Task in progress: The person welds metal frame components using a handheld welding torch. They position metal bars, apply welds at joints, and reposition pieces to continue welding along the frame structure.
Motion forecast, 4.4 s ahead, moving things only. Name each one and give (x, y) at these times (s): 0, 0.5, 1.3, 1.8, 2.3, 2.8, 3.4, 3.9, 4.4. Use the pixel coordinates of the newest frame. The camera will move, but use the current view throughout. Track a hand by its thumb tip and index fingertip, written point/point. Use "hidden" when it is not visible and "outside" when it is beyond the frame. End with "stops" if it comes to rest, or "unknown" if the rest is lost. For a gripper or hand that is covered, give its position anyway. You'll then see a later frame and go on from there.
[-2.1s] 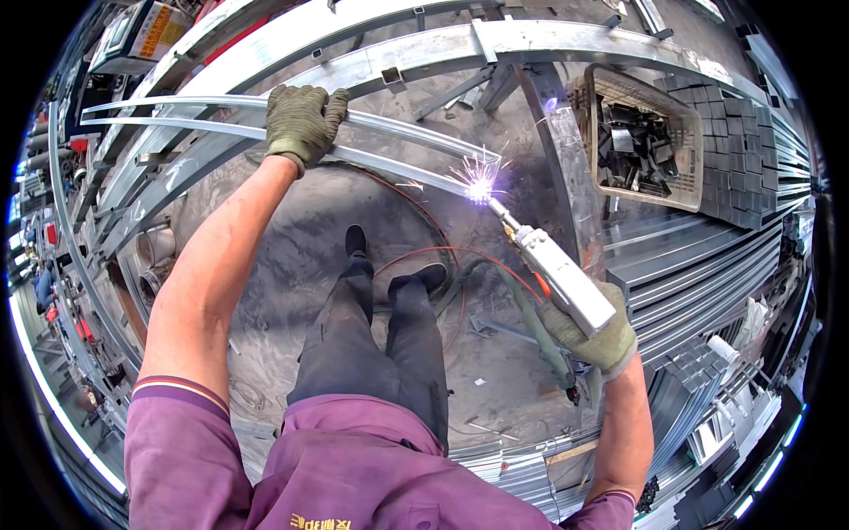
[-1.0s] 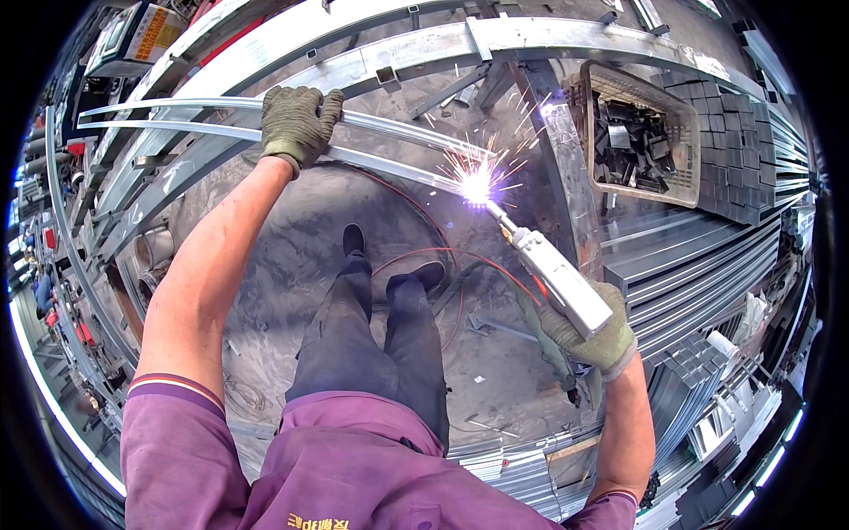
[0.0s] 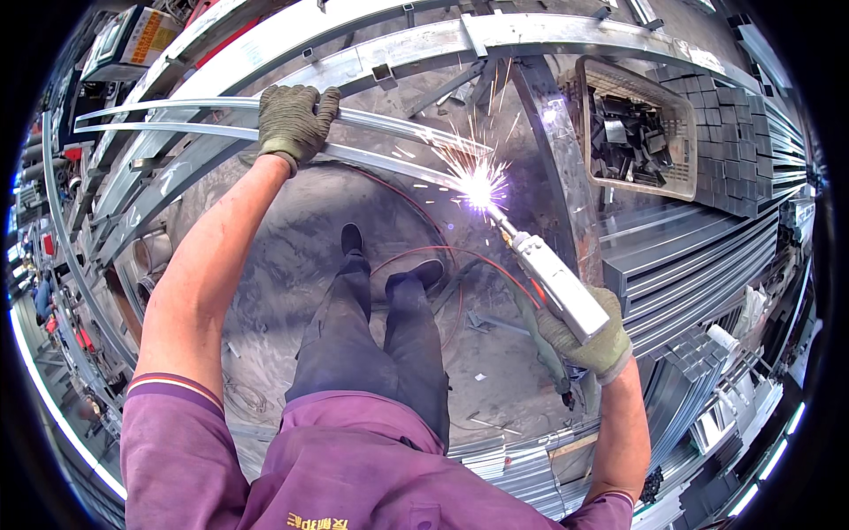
long rectangular metal tube frame: (289, 130) (289, 127) (302, 119) (266, 125) (278, 113) (269, 98) (252, 109) stops
white handheld welding torch: (550, 277) (525, 298) (507, 311) (490, 277) (512, 194) (484, 212) (441, 220) (441, 216) (444, 212)
left hand: (337, 94)/(315, 114) (334, 94)/(314, 111) (356, 147)/(351, 91) (306, 146)/(300, 95) (290, 97)/(287, 83) (284, 71)/(280, 64) stops
right hand: (543, 321)/(548, 297) (517, 331)/(530, 312) (475, 330)/(490, 322) (456, 290)/(469, 282) (470, 207)/(482, 194) (447, 215)/(455, 208) (412, 227)/(418, 224) (413, 222)/(418, 219) (416, 220)/(420, 215)

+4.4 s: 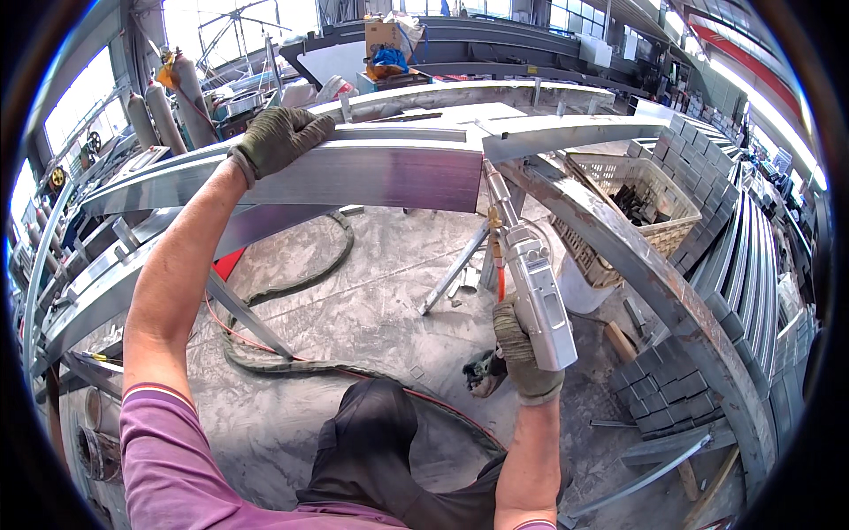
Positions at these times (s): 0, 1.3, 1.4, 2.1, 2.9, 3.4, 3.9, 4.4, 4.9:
white handheld welding torch: (533, 281) (534, 285) (534, 285) (533, 288) (533, 293) (532, 296) (531, 299) (531, 303) (528, 309)
right hand: (497, 317)/(502, 305) (496, 318)/(504, 310) (496, 318)/(504, 313) (494, 322)/(502, 316) (494, 328)/(500, 321) (493, 330)/(500, 324) (494, 333)/(499, 326) (493, 337)/(497, 336) (492, 340)/(496, 337)

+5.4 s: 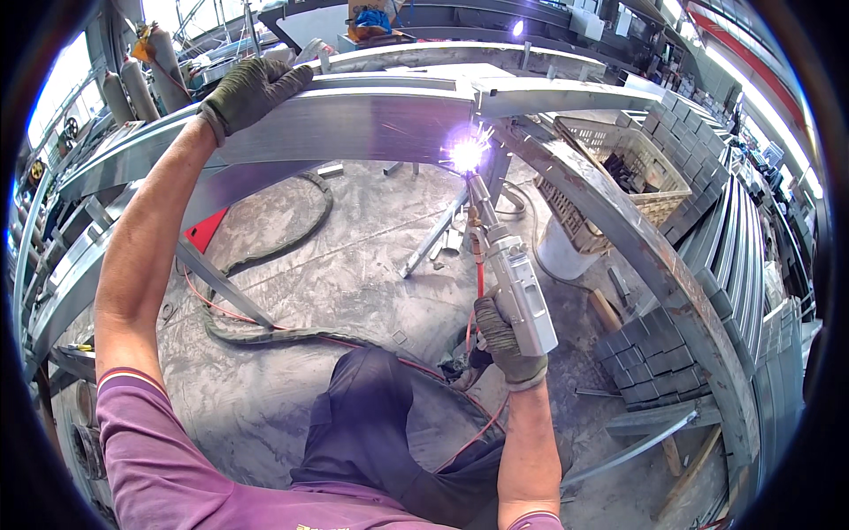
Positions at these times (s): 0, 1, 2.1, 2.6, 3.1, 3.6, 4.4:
right hand: (479, 305)/(483, 302) (478, 312)/(485, 308) (491, 315)/(498, 305) (492, 319)/(498, 309) (494, 319)/(500, 303) (490, 319)/(494, 305) (486, 316)/(495, 312)

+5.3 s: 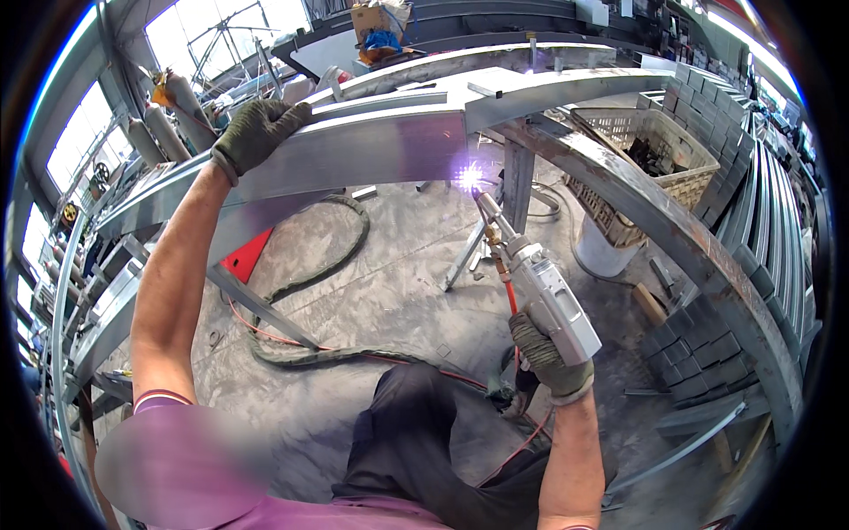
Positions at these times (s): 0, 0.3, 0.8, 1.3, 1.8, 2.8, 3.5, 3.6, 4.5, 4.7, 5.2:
long rectangular metal tube frame: (271, 162) (263, 168) (264, 165) (279, 148) (279, 188) (251, 179) stops
white handheld welding torch: (544, 288) (517, 286) (545, 273) (570, 266) (579, 268) (587, 251) (554, 228) (553, 227) (535, 228) stops
left hand: (302, 115)/(296, 124) (298, 117)/(295, 125) (315, 174)/(327, 116) (316, 181)/(293, 115) (327, 202)/(308, 141) (321, 187)/(282, 131) (276, 114)/(271, 140) stops
right hand: (513, 324)/(522, 319) (503, 315)/(511, 305) (518, 311)/(526, 302) (538, 304)/(544, 293) (548, 300)/(554, 291) (550, 294)/(556, 277) (524, 270)/(531, 254) (525, 268)/(530, 253) (509, 268)/(514, 258) stops

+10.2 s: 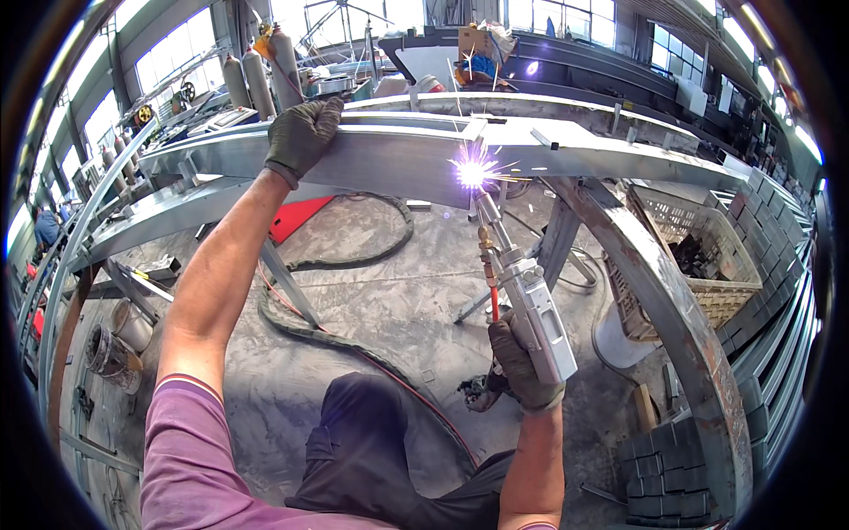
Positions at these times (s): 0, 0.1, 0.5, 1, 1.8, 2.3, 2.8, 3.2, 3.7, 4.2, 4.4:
white handheld welding torch: (531, 299) (532, 300) (531, 302) (531, 304) (531, 308) (530, 310) (528, 312) (529, 313) (530, 314) (495, 316) (481, 309)
right hand: (496, 326)/(501, 325) (497, 327)/(501, 326) (496, 329)/(502, 330) (496, 332)/(504, 329) (499, 335)/(506, 332) (499, 338)/(506, 334) (498, 342)/(504, 339) (498, 345)/(503, 340) (500, 346)/(506, 340) (478, 347)/(485, 337) (465, 337)/(474, 326)

